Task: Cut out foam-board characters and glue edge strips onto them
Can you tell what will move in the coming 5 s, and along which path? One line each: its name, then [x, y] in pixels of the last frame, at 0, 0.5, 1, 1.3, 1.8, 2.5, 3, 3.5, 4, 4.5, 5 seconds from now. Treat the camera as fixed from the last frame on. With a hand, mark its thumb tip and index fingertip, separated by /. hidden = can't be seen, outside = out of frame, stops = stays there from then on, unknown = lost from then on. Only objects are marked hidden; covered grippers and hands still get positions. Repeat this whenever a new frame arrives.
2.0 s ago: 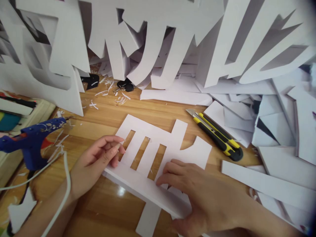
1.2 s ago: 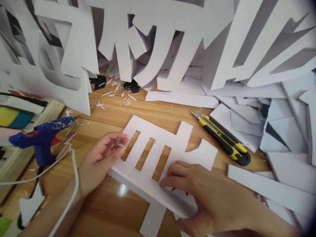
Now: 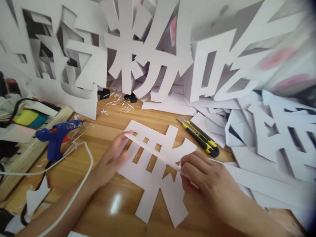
flat white foam-board character: [156, 168] [134, 170] [121, 178] [117, 184] stops
long white foam strip: [165, 159] [187, 158] [185, 149] [184, 150] [199, 158] [189, 132] stops
yellow and black utility knife: [200, 137] [200, 137] [200, 137] [200, 137] [204, 128] [190, 150] [186, 151] [183, 149] [181, 149] [182, 151] [190, 159]
left hand: [128, 151]/[131, 132] [125, 160]/[135, 138] [114, 163]/[135, 140] [135, 152]/[145, 137] [177, 156]/[183, 137] [173, 155]/[170, 141] [167, 157]/[169, 146] [170, 155]/[171, 145] stops
right hand: [188, 173]/[186, 183] [208, 171]/[196, 168] [196, 158]/[189, 156] [192, 156]/[194, 153] [204, 135]/[208, 126] [190, 156]/[190, 155] [187, 156]/[186, 150] [187, 157]/[184, 141] [194, 163]/[180, 141] [204, 169]/[182, 144] [204, 174]/[190, 152]

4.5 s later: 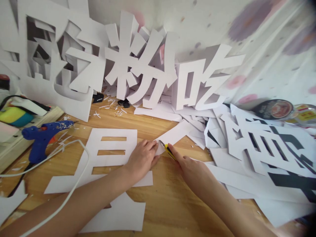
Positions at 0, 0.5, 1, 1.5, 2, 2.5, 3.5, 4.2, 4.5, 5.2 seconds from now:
long white foam strip: [174, 135] [175, 135] [175, 136] [172, 117] [187, 131] [180, 138] [165, 161] [159, 150] [162, 148] [173, 137]
yellow and black utility knife: [170, 152] [176, 159] [181, 166] [188, 155] [201, 164] stops
left hand: [159, 155]/[159, 145] [158, 155]/[159, 146] [157, 155]/[159, 146] [148, 139]/[151, 128] [148, 147]/[157, 139] [153, 155]/[155, 141] [156, 131]/[147, 121] [150, 123]/[144, 117] [152, 128]/[149, 113] [140, 123]/[152, 113]
right hand: [188, 168]/[170, 146] [188, 173]/[177, 153] [189, 176]/[180, 158] [202, 168]/[190, 151] [183, 139]/[187, 118] [186, 144]/[184, 121] [158, 172]/[155, 135] [155, 168]/[152, 139] [155, 167]/[156, 135] [180, 147]/[167, 153]

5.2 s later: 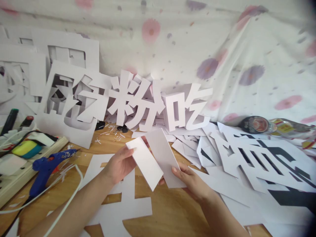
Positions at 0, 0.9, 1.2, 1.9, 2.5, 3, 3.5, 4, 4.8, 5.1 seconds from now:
long white foam strip: [165, 159] [160, 163] [155, 174] [153, 167] [149, 203] stops
short white foam strip piece: [145, 163] [145, 163] [145, 165] [142, 166] [146, 171] [144, 163] [147, 168] [149, 171] [148, 174] [148, 175]
yellow and black utility knife: [190, 182] [190, 182] [190, 182] [190, 182] [190, 182] [187, 180] [170, 188] [167, 190] [168, 193] [169, 192]
left hand: [136, 148]/[146, 138] [143, 146]/[145, 143] [144, 148]/[142, 147] [145, 148]/[151, 149] [144, 159]/[158, 156] [154, 176]/[154, 154] [158, 184]/[155, 158] [160, 191]/[157, 161] [160, 190]/[154, 168] [159, 193]/[153, 168]
right hand: [171, 168]/[161, 174] [163, 165]/[156, 159] [153, 177]/[148, 170] [159, 168]/[152, 174] [156, 172]/[151, 182] [180, 176]/[183, 174] [170, 192]/[166, 186] [167, 192]/[166, 188] [170, 192]/[170, 192] [170, 192]/[170, 192]

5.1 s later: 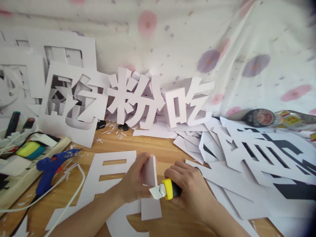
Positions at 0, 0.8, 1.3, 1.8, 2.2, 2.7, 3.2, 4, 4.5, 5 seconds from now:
long white foam strip: [151, 203] [151, 203] [151, 203] [151, 203] [151, 203] [151, 203] [151, 203] [151, 203] [145, 190] [146, 176]
short white foam strip piece: [150, 172] [151, 173] [153, 175] [154, 178] [152, 176] [155, 180] [157, 187] [132, 157] [132, 156] [131, 155]
yellow and black utility knife: [171, 189] [171, 192] [174, 188] [176, 184] [173, 190] [174, 187] [175, 182] [185, 156] [196, 165] [196, 165]
left hand: [161, 190]/[154, 165] [164, 188]/[156, 165] [162, 194]/[158, 170] [161, 193]/[158, 172] [163, 197]/[157, 170] [160, 196]/[159, 174] [162, 200]/[160, 180] [130, 135]/[141, 138] unknown
right hand: [172, 189]/[172, 188] [174, 192]/[174, 191] [175, 188]/[174, 187] [175, 185]/[174, 184] [173, 190]/[173, 188] [175, 188]/[173, 187] [175, 183]/[173, 181] [183, 157]/[186, 156] [137, 194]/[146, 159] [152, 184]/[153, 153]

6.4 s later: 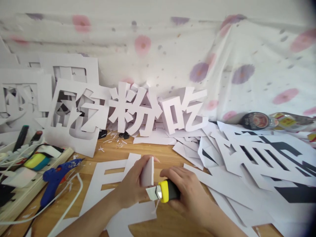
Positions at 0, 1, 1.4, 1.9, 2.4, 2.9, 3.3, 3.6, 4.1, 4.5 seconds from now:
long white foam strip: [148, 174] [149, 176] [150, 178] [149, 178] [149, 177] [149, 177] [150, 181] [150, 179] [152, 181] [153, 185]
yellow and black utility knife: [167, 191] [168, 192] [173, 183] [167, 196] [168, 195] [168, 195] [172, 185] [169, 192] [171, 190] [173, 181]
left hand: [159, 187]/[156, 162] [159, 189]/[154, 167] [153, 188]/[155, 171] [162, 191]/[154, 168] [162, 194]/[153, 168] [163, 194]/[154, 169] [152, 193]/[154, 173] [156, 194]/[154, 172] [154, 194]/[156, 176] [152, 194]/[157, 179]
right hand: [174, 196]/[161, 181] [176, 196]/[162, 184] [177, 187]/[166, 176] [170, 198]/[160, 190] [172, 197]/[160, 187] [172, 197]/[160, 188] [176, 191]/[165, 182] [175, 196]/[163, 186] [175, 191]/[163, 182] [174, 185]/[166, 179]

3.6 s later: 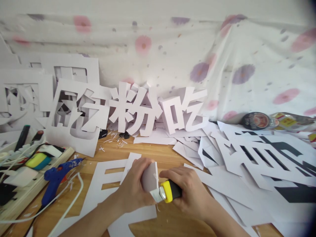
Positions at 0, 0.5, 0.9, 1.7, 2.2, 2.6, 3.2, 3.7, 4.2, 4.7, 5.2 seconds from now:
long white foam strip: [151, 178] [152, 180] [153, 184] [149, 178] [145, 185] [156, 171] [156, 168] [151, 179] stops
short white foam strip piece: [132, 163] [132, 163] [132, 163] [132, 163] [132, 163] [134, 161] [137, 162] [148, 166] [147, 167] stops
yellow and black utility knife: [169, 191] [171, 188] [174, 180] [178, 159] [186, 168] stops
left hand: [156, 194]/[154, 171] [154, 193]/[156, 175] [153, 194]/[157, 178] [154, 190]/[160, 173] [140, 149]/[152, 151] [142, 152]/[141, 146] [143, 155]/[137, 143] [148, 157]/[151, 154] [145, 159]/[147, 162] [144, 160]/[146, 164] [141, 159]/[143, 151]
right hand: [175, 195]/[163, 185] [175, 190]/[164, 181] [174, 184]/[166, 178] [178, 163]/[177, 159] [168, 162]/[168, 164] [159, 167]/[160, 174] [161, 165]/[158, 166] [157, 174]/[155, 174] [158, 176]/[154, 168] [159, 175]/[153, 169] [157, 175]/[153, 173]

